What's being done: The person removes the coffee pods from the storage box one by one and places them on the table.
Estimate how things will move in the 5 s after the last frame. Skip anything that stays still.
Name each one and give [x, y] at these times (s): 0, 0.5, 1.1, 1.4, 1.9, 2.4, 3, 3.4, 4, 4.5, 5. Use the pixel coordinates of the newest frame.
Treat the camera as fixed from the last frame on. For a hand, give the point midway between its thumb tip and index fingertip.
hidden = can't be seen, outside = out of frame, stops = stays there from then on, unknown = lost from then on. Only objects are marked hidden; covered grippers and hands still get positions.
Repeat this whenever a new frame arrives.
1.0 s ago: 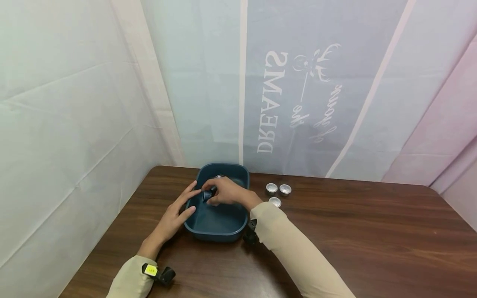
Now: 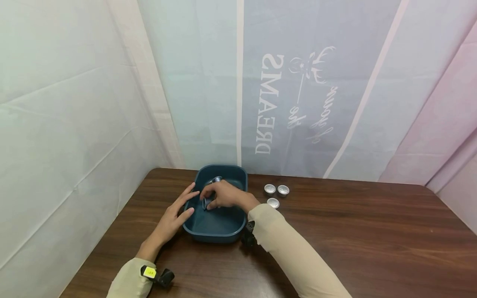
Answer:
blue coffee pod with silver lid: [206, 203] [211, 199] [222, 193] [234, 190] [264, 189] [287, 196] [288, 204] stops
right hand: [206, 205] [210, 201] [223, 196] [237, 192] [267, 191] [292, 198] [294, 209] [293, 211] [292, 211] [295, 206] [284, 200]

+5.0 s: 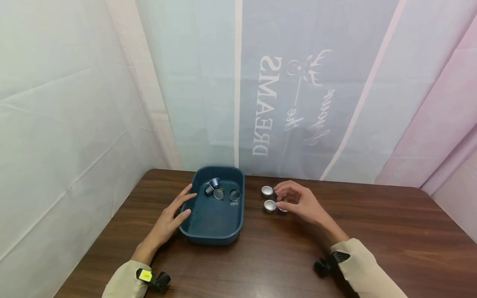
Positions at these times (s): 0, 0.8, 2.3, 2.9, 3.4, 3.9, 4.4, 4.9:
blue coffee pod with silver lid: [235, 195] [235, 195] [235, 195] [226, 205] [216, 208] [214, 210] [213, 210] [215, 198]
right hand: [281, 202] [248, 194] [226, 186] [221, 197] [219, 206] [215, 213] [216, 213] [217, 201]

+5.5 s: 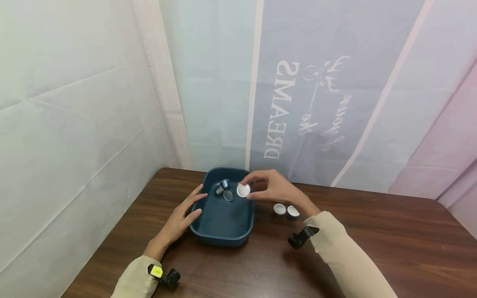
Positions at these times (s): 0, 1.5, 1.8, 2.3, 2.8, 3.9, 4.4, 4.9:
blue coffee pod with silver lid: [244, 190] [303, 196] stops
right hand: [247, 193] [310, 198] stops

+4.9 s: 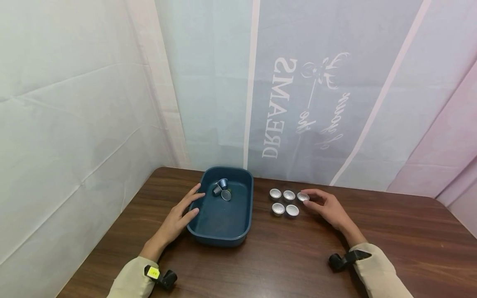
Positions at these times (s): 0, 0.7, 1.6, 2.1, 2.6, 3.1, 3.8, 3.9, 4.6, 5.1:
right hand: [308, 198] [312, 194] [275, 187] [242, 193] [234, 194] [230, 196] [229, 195] [229, 195] [226, 203] [226, 203]

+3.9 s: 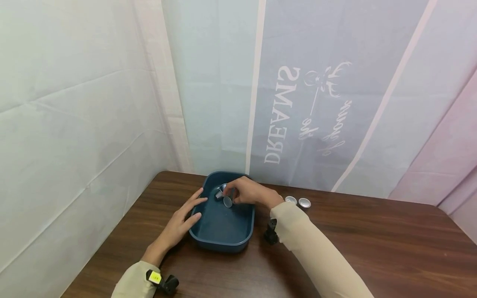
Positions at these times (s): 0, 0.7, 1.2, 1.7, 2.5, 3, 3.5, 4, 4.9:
blue coffee pod with silver lid: [228, 201] [228, 204] [227, 206] [227, 206] [226, 202] [237, 192] [258, 189] [277, 189] [318, 205]
right hand: [231, 200] [228, 207] [228, 208] [228, 209] [227, 205] [239, 195] [261, 191] [282, 192] [325, 208]

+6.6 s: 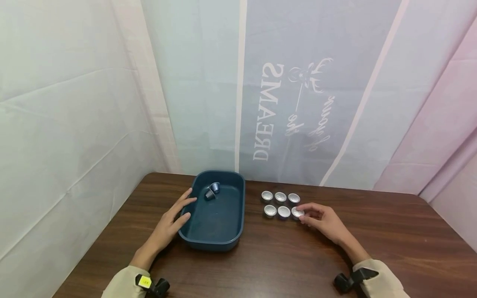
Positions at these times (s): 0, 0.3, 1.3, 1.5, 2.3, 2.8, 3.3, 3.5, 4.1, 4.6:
right hand: [304, 216] [304, 215] [312, 208] [312, 206] [290, 199] [253, 188] [229, 181] [224, 178] [215, 176] [212, 179]

